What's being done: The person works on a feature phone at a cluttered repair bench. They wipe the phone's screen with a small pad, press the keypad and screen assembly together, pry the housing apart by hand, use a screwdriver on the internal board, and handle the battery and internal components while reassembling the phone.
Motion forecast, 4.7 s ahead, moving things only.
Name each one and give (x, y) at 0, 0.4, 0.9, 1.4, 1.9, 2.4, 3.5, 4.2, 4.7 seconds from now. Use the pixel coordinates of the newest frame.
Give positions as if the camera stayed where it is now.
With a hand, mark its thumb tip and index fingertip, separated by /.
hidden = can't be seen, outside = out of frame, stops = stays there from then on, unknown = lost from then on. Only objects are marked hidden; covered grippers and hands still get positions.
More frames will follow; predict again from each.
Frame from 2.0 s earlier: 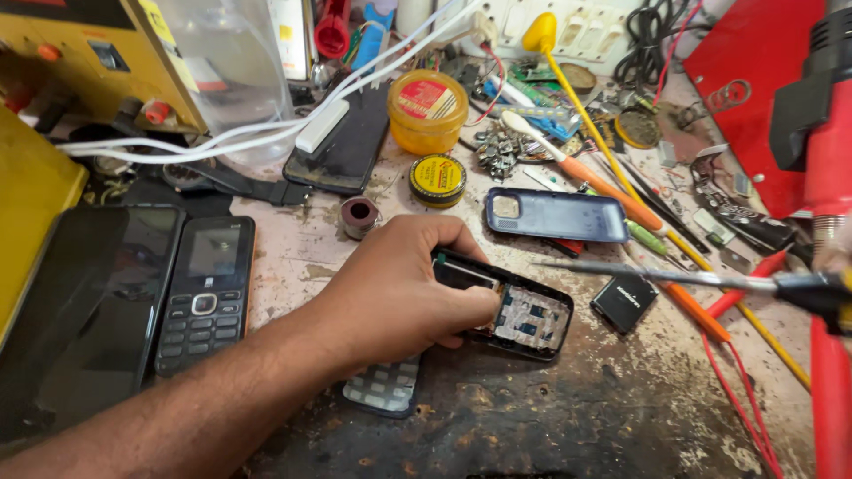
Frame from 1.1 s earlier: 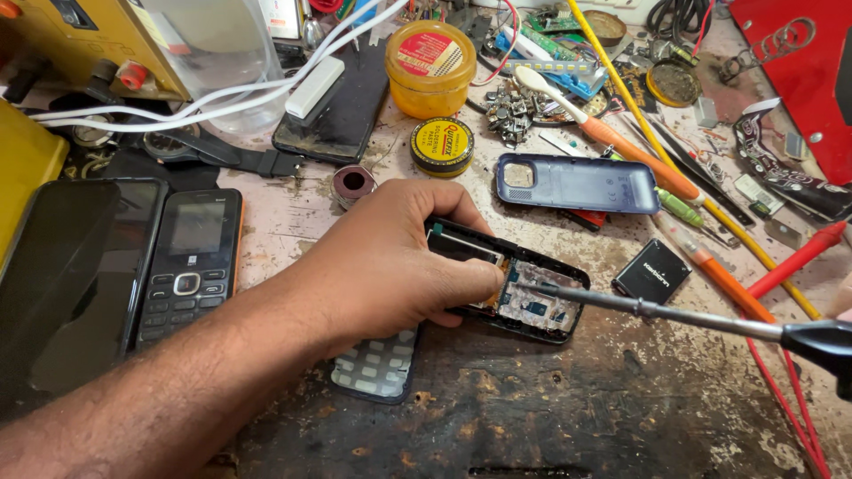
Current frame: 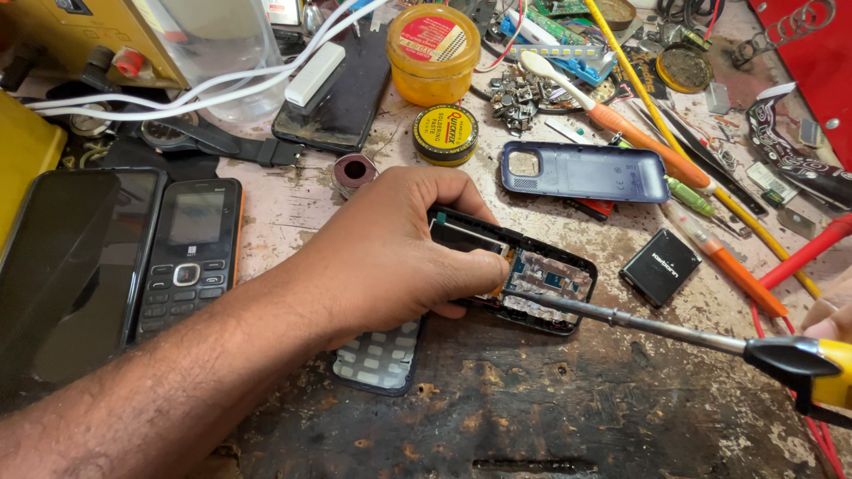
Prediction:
yellow soldering iron: (772, 354) (770, 362) (779, 374) (770, 371) (774, 375) (776, 382) (771, 382) (768, 383) (785, 374)
right hand: (779, 332)/(787, 316) (771, 334)/(784, 319) (773, 338)/(786, 322) (772, 342)/(789, 326) (783, 348)/(794, 328) (779, 350)/(795, 331) (772, 354)/(792, 334) (769, 355)/(787, 331) (795, 366)/(817, 341)

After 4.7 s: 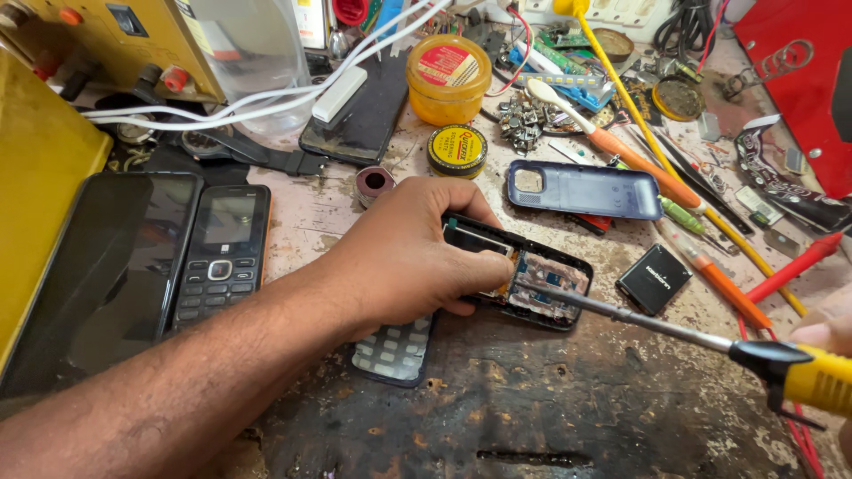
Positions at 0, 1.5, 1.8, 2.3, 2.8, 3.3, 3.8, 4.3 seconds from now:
opened black feature phone: (519, 271) (563, 231) stops
yellow soldering iron: (762, 357) outside outside (829, 326) (820, 325) (815, 327) (809, 322) (820, 316)
left hand: (508, 274)/(494, 252) (559, 225)/(545, 205) stops
right hand: (768, 347)/(789, 328) outside outside outside outside outside outside outside

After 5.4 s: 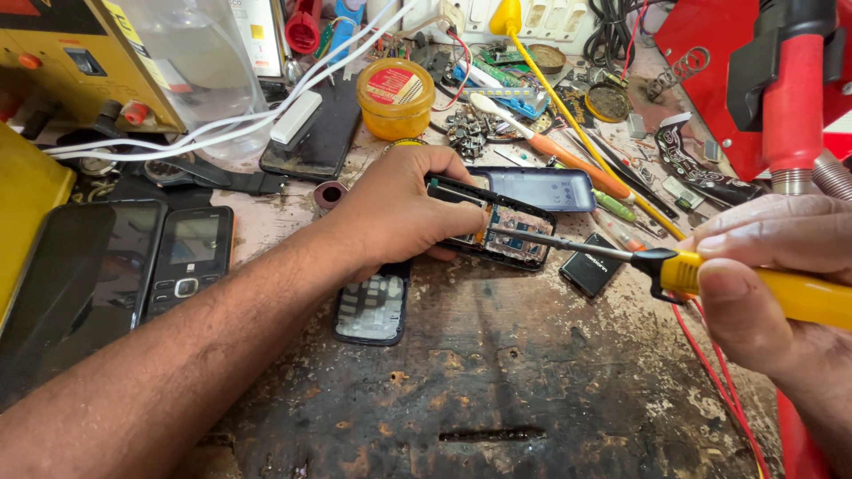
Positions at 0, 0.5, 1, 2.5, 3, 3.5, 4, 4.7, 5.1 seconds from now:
yellow soldering iron: (679, 270) (680, 270) (685, 266) (683, 261) (682, 258) (684, 255) (685, 253) stops
right hand: (708, 277)/(727, 258) (709, 276)/(730, 261) (711, 270)/(733, 255) (712, 264)/(738, 247) (713, 259)/(729, 242) (711, 255)/(730, 239) (714, 253)/(731, 242) (720, 245)/(736, 233) (724, 244)/(740, 235)

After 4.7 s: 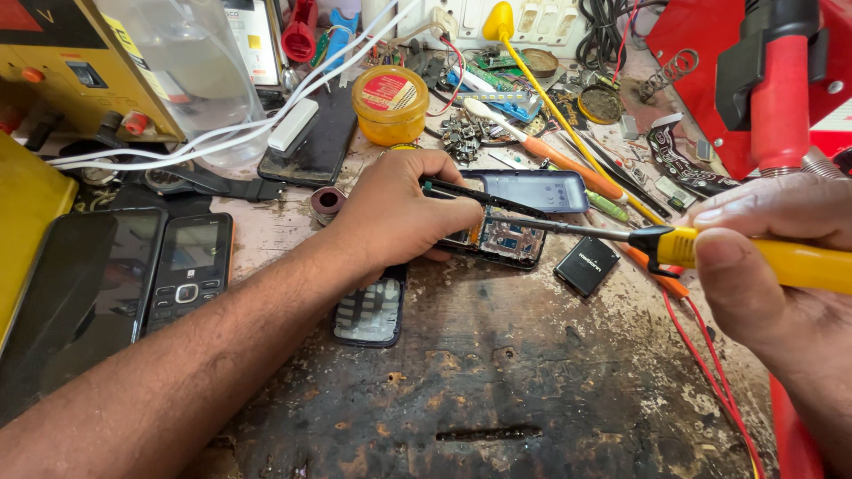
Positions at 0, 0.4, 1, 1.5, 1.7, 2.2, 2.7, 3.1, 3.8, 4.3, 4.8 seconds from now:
opened black feature phone: (486, 224) (486, 224) (486, 224) (486, 224) (486, 249) (507, 259) (515, 297) (502, 309) (507, 302) (506, 246) (441, 201)
yellow soldering iron: (674, 246) (674, 245) (673, 245) (743, 207) (785, 181) (801, 175) (841, 135) (811, 158) (787, 163) (822, 137) outside
left hand: (477, 215)/(464, 201) (478, 216)/(465, 201) (477, 215)/(466, 201) (477, 223)/(470, 202) (475, 235)/(480, 208) (486, 281)/(499, 196) (493, 269)/(504, 213) (515, 237)/(511, 229) (528, 353)/(499, 252) (514, 278)/(478, 167) (460, 212)/(432, 130)
right hand: (704, 242)/(721, 230) (708, 240)/(725, 232) (709, 245)/(726, 232) (782, 217)/(772, 208) (804, 200)/(783, 195) (840, 178)/(806, 171) outside/(830, 148) outside/(819, 142) (850, 146)/(808, 136) outside/(841, 111) outside/(837, 399)

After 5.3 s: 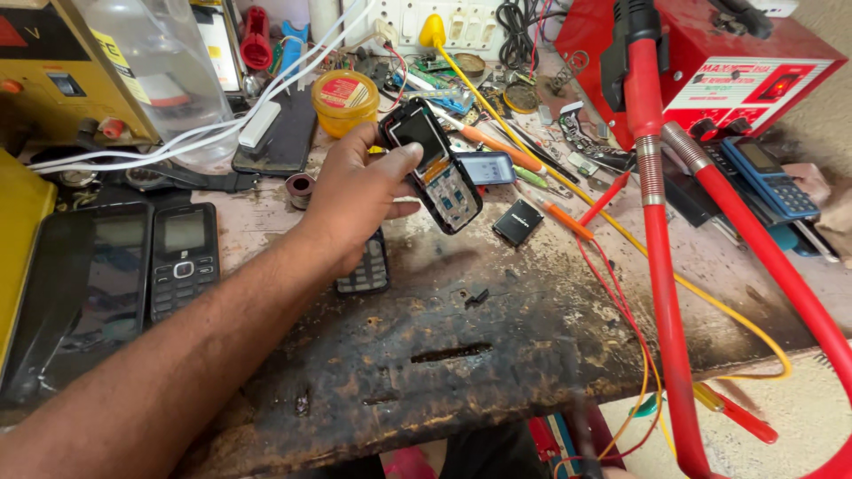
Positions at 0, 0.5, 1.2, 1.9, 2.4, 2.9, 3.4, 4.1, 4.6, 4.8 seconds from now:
opened black feature phone: (431, 166) (417, 216) (420, 243) (424, 230) (427, 233) stops
yellow soldering iron: (588, 446) (635, 398) (569, 335) (541, 339) (532, 339) (536, 340) (529, 339) stops
phone front housing with keypad: (362, 263) (362, 263) (362, 263) (369, 201) stops
left hand: (414, 152)/(411, 143) (406, 230)/(414, 148) (406, 274)/(425, 217) (421, 266)/(423, 197) (417, 270)/(428, 197) stops
right hand: (568, 460)/(567, 439) (635, 411)/(625, 387) (572, 340)/(587, 335) (540, 344)/(571, 333) (533, 345)/(562, 332) (540, 344)/(570, 333) (528, 346)/(557, 332) stops

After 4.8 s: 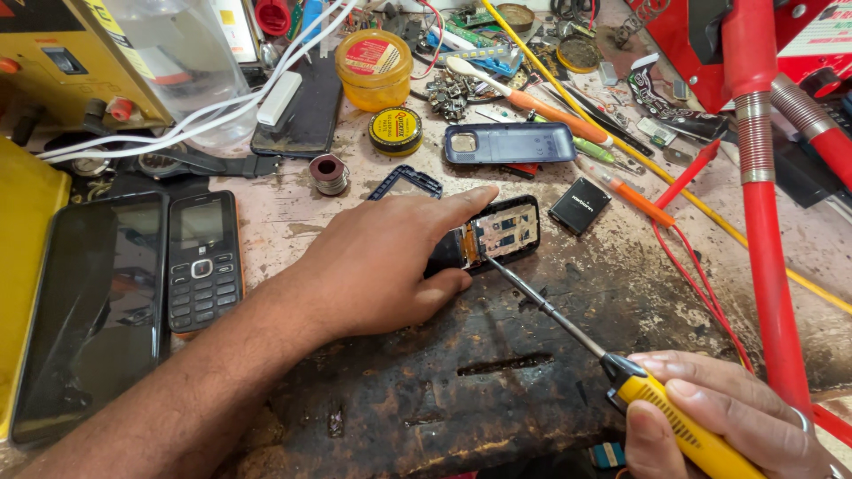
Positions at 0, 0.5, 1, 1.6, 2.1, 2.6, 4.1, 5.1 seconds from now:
right hand: (633, 394)/(690, 382) (637, 390)/(692, 382) (627, 392)/(684, 379) (628, 393)/(684, 385) (624, 394)/(682, 385) (623, 393)/(677, 384) stops

